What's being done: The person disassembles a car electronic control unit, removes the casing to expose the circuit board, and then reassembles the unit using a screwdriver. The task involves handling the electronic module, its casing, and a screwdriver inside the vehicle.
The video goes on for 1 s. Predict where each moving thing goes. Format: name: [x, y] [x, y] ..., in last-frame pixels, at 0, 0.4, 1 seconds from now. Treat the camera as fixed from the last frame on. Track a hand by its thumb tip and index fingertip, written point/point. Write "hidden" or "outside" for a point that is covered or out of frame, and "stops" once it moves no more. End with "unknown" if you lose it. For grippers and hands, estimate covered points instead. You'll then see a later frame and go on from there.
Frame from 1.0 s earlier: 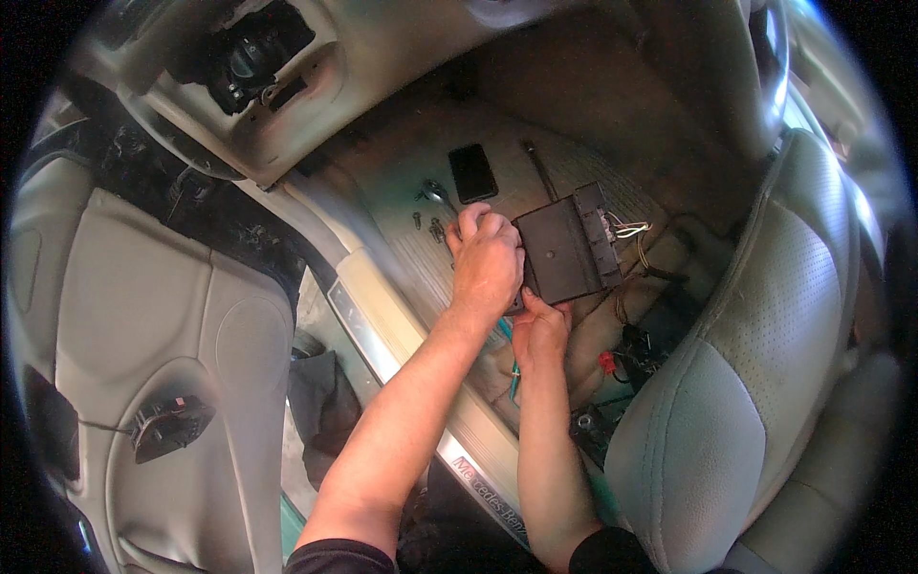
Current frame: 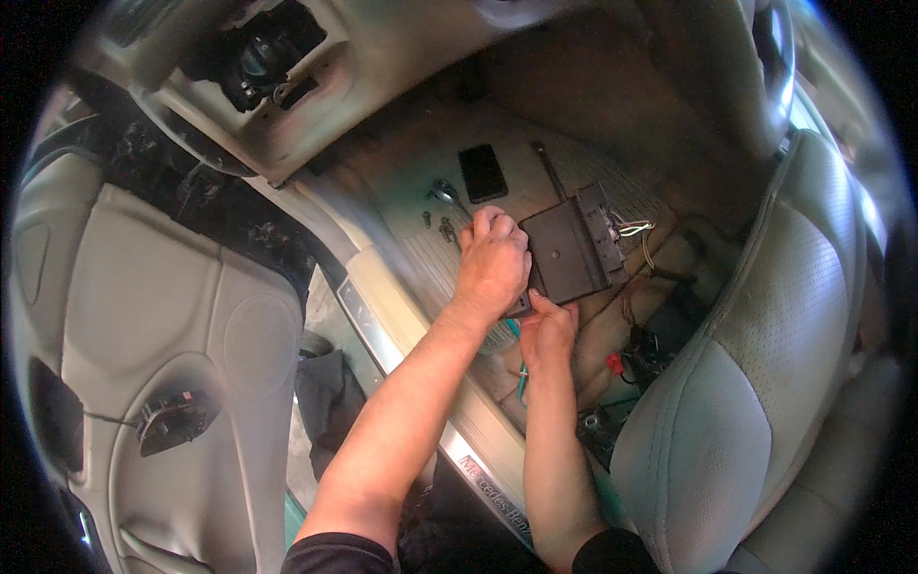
left hand: [524, 256]/[518, 243] [525, 261]/[521, 253] [510, 245]/[503, 225]

